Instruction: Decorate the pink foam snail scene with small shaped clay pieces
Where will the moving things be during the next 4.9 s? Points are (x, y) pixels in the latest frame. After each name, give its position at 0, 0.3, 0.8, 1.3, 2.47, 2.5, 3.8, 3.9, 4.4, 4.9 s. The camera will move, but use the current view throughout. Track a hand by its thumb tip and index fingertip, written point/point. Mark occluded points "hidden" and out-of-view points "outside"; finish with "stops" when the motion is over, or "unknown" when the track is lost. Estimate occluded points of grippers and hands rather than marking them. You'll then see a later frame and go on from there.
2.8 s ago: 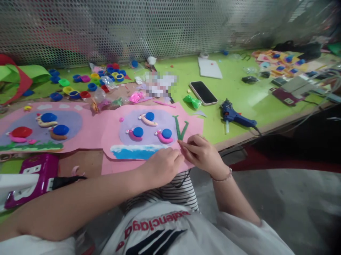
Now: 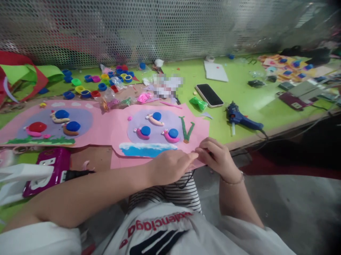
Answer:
orange clay lump: (186, 157) (186, 154) (186, 155) (185, 152) hidden hidden hidden hidden (184, 152) (182, 148)
left hand: (191, 166)/(197, 156) (189, 158)/(192, 149) (191, 160)/(191, 149) (189, 156)/(189, 148) (183, 159)/(187, 159) (183, 160)/(186, 161) (184, 158)/(186, 159) (185, 156)/(189, 154) (188, 155)/(187, 147) (185, 151)/(185, 147)
right hand: (198, 150)/(199, 152) (199, 144)/(195, 146) (190, 155)/(189, 160) (195, 141)/(198, 149) (192, 150)/(184, 143) (192, 151)/(183, 142) (193, 149)/(185, 140) (202, 146)/(194, 145) (196, 146)/(191, 145) (190, 145)/(183, 140)

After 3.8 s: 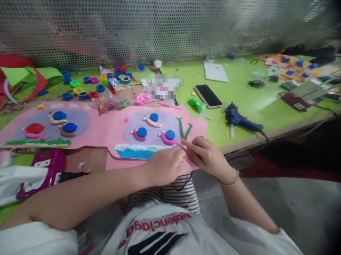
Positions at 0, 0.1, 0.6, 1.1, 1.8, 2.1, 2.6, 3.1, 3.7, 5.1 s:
left hand: (181, 161)/(183, 161) (181, 159)/(186, 156) (183, 158)/(184, 149) (181, 153)/(181, 149) (180, 165)/(184, 160) (179, 166)/(183, 160) (179, 165)/(183, 158) (180, 165)/(184, 156) (180, 165)/(184, 157) (181, 165)/(179, 163)
right hand: (190, 151)/(182, 142) (198, 149)/(190, 147) (192, 148)/(187, 147) (187, 147)/(180, 142) (190, 155)/(182, 144) (192, 154)/(185, 144) (192, 154)/(183, 143) (190, 153)/(183, 141) (189, 154)/(182, 141) (190, 155)/(183, 144)

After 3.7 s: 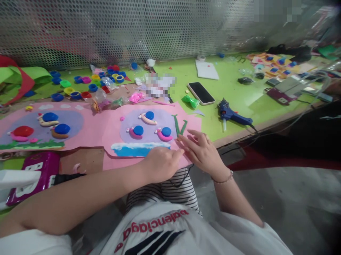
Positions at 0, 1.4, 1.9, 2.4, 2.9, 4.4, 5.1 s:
left hand: (177, 160)/(181, 152) (178, 160)/(176, 158) (178, 160)/(176, 158) (178, 159)/(177, 158) (185, 170)/(186, 167) (178, 160)/(180, 158) (179, 161)/(181, 158)
right hand: (185, 149)/(178, 137) (186, 150)/(179, 140) (184, 152)/(179, 139) (182, 153)/(177, 139) (189, 174)/(184, 174) (204, 123)/(201, 121) (166, 103)/(162, 103)

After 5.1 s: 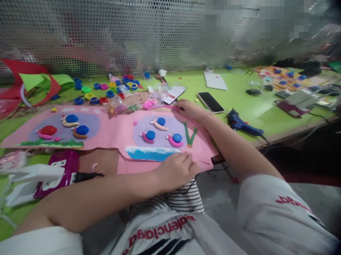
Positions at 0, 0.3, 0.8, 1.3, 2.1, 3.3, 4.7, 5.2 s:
pink plastic sculpting tool: (172, 108) (177, 105) (205, 130) (194, 152) (193, 151) (195, 149) stops
left hand: (191, 167)/(192, 165) (192, 168)/(190, 169) (191, 169)/(188, 157) (190, 168)/(189, 155) stops
right hand: (177, 111)/(172, 110) (183, 108)/(176, 105) (208, 136)/(200, 128) (202, 154)/(197, 153) (203, 153)/(197, 153) (204, 150)/(200, 150) (203, 147)/(199, 147) (204, 149)/(198, 148)

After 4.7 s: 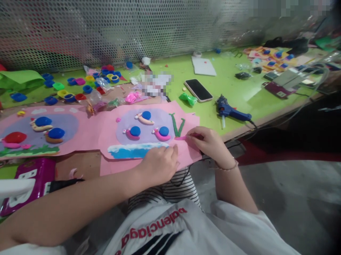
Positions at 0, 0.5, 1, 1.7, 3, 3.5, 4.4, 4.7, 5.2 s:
pink plastic sculpting tool: (182, 138) (181, 139) (182, 139) (193, 143) (184, 146) (184, 151) (183, 145) (183, 144) (180, 145)
left hand: (177, 161)/(177, 145) (178, 161)/(177, 145) (178, 161)/(177, 145) (178, 161)/(177, 147) (175, 161)/(175, 152) (176, 162)/(172, 160) (176, 162)/(177, 150) stops
right hand: (191, 138)/(187, 138) (192, 140)/(186, 139) (192, 140)/(187, 140) (198, 160)/(190, 156) (181, 152)/(179, 155) (178, 153)/(181, 154) (186, 149)/(183, 147) (186, 151)/(183, 148) (185, 151)/(182, 151)

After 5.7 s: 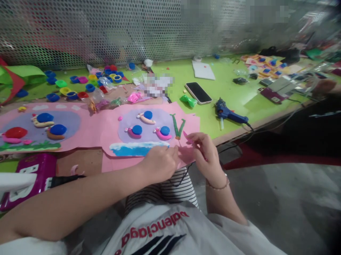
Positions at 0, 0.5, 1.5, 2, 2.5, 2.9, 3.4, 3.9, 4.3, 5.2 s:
pink plastic sculpting tool: (187, 137) (183, 140) (178, 142) (178, 141) (176, 141) (175, 139) (175, 139) (175, 139) (179, 138) (178, 140)
left hand: (178, 161)/(178, 150) (177, 160)/(176, 153) (174, 164)/(170, 168) (173, 165)/(170, 169) (172, 166)/(170, 170) (172, 167)/(170, 171) (172, 167)/(170, 170) (172, 167)/(170, 171) (173, 167)/(171, 169) (173, 165)/(171, 168)
right hand: (195, 147)/(191, 142) (189, 151)/(182, 147) (181, 150)/(179, 152) (180, 150)/(179, 154) (177, 151)/(175, 156) (172, 153)/(173, 158) (173, 151)/(172, 157) (173, 151)/(173, 156) (186, 149)/(184, 154) (183, 150)/(181, 153)

